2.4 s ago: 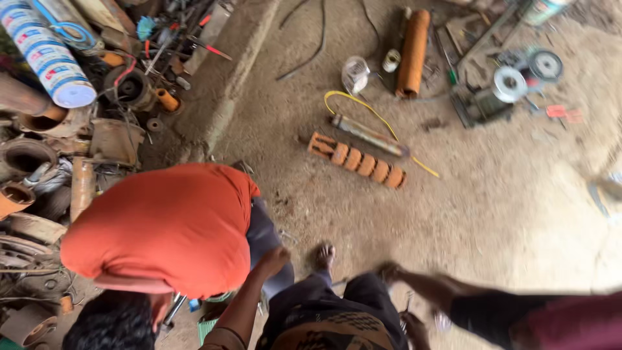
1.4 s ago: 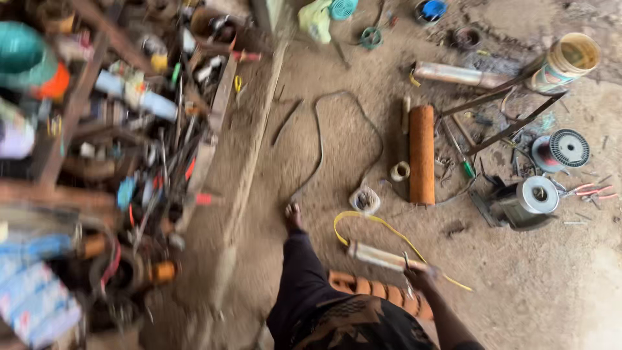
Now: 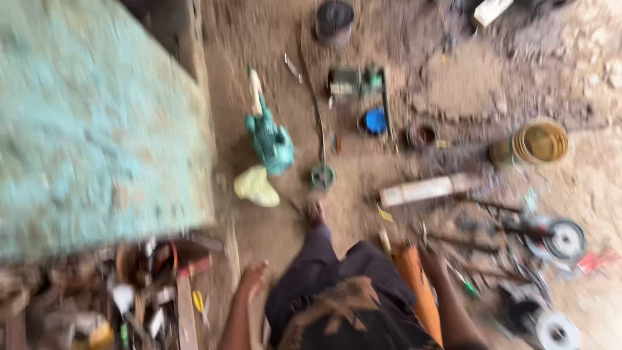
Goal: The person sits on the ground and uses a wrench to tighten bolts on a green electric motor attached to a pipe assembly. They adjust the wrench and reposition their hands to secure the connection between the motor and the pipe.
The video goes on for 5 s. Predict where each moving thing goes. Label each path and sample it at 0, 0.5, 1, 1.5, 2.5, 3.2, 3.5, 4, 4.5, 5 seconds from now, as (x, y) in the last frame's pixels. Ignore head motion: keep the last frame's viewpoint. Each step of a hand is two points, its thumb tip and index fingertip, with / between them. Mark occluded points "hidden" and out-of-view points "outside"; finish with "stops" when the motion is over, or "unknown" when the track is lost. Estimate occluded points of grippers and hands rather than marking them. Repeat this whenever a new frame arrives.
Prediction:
silver ring wrench: (426, 239) (430, 188) (434, 143) (437, 106) (444, 62) (495, 51) (522, 41) (559, 20) (551, 31) (524, 21)
dark round slotted stator core: (333, 21) (333, 21) (333, 21) (333, 21) (333, 21) (333, 21) (476, 30) (450, 7) outside outside
left hand: (273, 255)/(271, 258) (329, 155)/(324, 158) (339, 56)/(336, 58) (361, 17)/(359, 18) outside outside (475, 34)/(475, 48) (443, 39)/(440, 42) (486, 56)/(480, 59) (535, 45)/(528, 47)
right hand: (416, 240)/(417, 245) (397, 196)/(395, 207) (424, 142)/(414, 152) (440, 99)/(431, 107) (439, 47)/(432, 59) (499, 24)/(489, 23) (521, 43)/(524, 35) (561, 18)/(562, 27) (554, 28)/(549, 34) (540, 21)/(532, 26)

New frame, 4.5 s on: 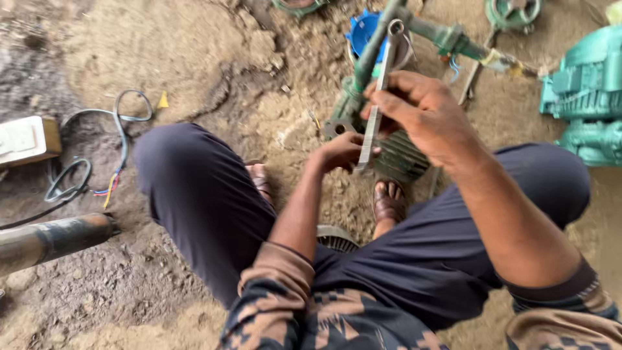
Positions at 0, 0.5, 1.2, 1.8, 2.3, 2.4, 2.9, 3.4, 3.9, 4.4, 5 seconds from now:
silver ring wrench: (379, 95) (412, 150) (410, 108) (393, 106) (393, 124) (389, 139) (358, 178) (365, 173) (369, 172) (363, 173) (364, 186)
left hand: (373, 135)/(373, 135) (382, 88)/(397, 89) (375, 159)/(369, 152) (366, 161)/(371, 147) (365, 160)/(374, 150) (364, 159)/(374, 150) (364, 158)/(370, 154) (362, 161)/(367, 155) (369, 157)/(373, 155) (369, 154)/(370, 154) (372, 160)/(378, 162)
right hand: (379, 97)/(371, 93) (396, 132)/(393, 133) (406, 92)/(405, 113) (384, 93)/(386, 108) (387, 110)/(389, 132) (378, 142)/(380, 151) (352, 181)/(354, 175) (356, 167)/(360, 180) (364, 174)/(366, 190) (361, 165)/(361, 178) (359, 189)/(358, 199)

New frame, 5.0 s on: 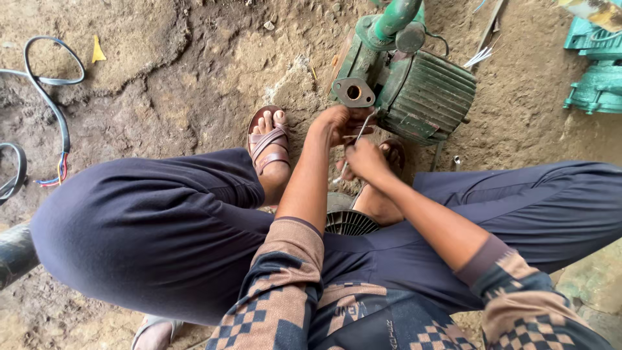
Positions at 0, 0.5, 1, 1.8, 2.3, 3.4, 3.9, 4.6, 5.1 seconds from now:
left hand: (364, 111)/(370, 114) (368, 109)/(374, 111) (365, 107)/(369, 110) (361, 115)/(361, 116) (356, 115)/(366, 119) (368, 115)/(369, 118) (372, 114)/(373, 118) (375, 119)/(374, 122) (366, 121)/(370, 116)
right hand: (350, 148)/(348, 159) (359, 140)/(358, 154) (346, 147)/(346, 162) (335, 153)/(340, 151) (350, 146)/(346, 156) (339, 142)/(343, 143) (352, 143)/(345, 150) (358, 137)/(367, 136) (359, 135)/(358, 146)

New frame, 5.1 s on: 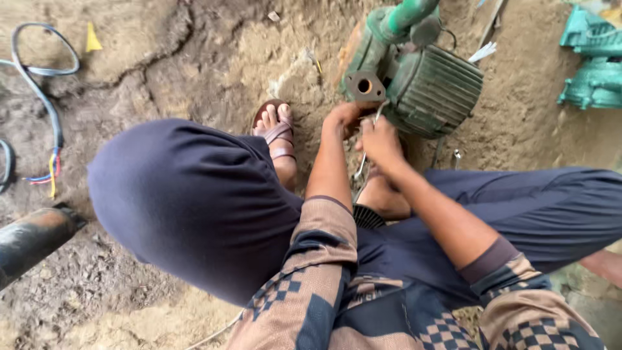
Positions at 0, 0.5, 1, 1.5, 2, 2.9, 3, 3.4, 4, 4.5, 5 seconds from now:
silver ring wrench: (369, 140) (382, 113) (381, 132) (364, 127) (368, 140) (373, 139) (366, 134) (357, 139) (384, 100) (358, 135) (372, 134)
right hand: (366, 125)/(365, 137) (378, 103)/(376, 114) (377, 116)/(373, 129) (345, 132)/(356, 132) (361, 135)/(360, 150) (363, 134)/(369, 142) (354, 145)/(368, 137) (350, 139)/(363, 127) (373, 102)/(378, 116) (348, 139)/(363, 128) (363, 131)/(365, 141)

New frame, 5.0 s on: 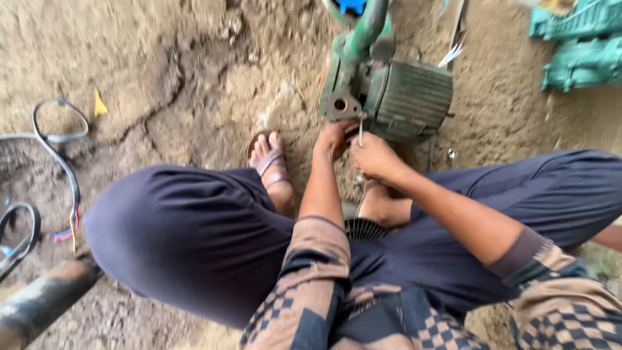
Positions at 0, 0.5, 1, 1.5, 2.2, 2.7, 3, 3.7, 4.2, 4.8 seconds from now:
silver ring wrench: (361, 146) (357, 151) (346, 148) (374, 113) (345, 149) (366, 136) (374, 100) (359, 149) (350, 166) (380, 95)
right hand: (352, 145)/(356, 154) (347, 154)/(357, 147) (342, 155)/(347, 148) (363, 114)/(364, 125) (338, 152)/(347, 145) (354, 135)/(367, 141) (362, 105)/(366, 112) (360, 171)/(360, 164) (341, 171)/(344, 178) (369, 97)/(373, 102)

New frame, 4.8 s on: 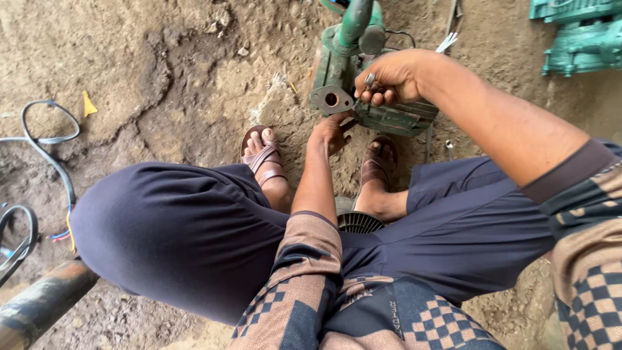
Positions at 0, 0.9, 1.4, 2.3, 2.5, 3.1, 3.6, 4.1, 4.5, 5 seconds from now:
silver ring wrench: (367, 86) (360, 145) (347, 156) (378, 103) (364, 136) (343, 144) (363, 133) (370, 61) (361, 66) (364, 96)
left hand: (351, 112)/(350, 108) (359, 117)/(362, 115) (348, 118)/(348, 111) (358, 116)/(359, 114) (359, 116)/(361, 117) (356, 111)/(352, 110) (346, 114)/(346, 110) (352, 114)/(352, 111) stops
right hand: (356, 88)/(360, 93) (353, 155)/(360, 154) (344, 163)/(352, 161) (366, 107)/(368, 118) (357, 138)/(362, 147) (331, 157)/(341, 155) (353, 136)/(360, 141) (357, 44)/(363, 67) (365, 33)/(355, 83) (357, 66)/(358, 87)

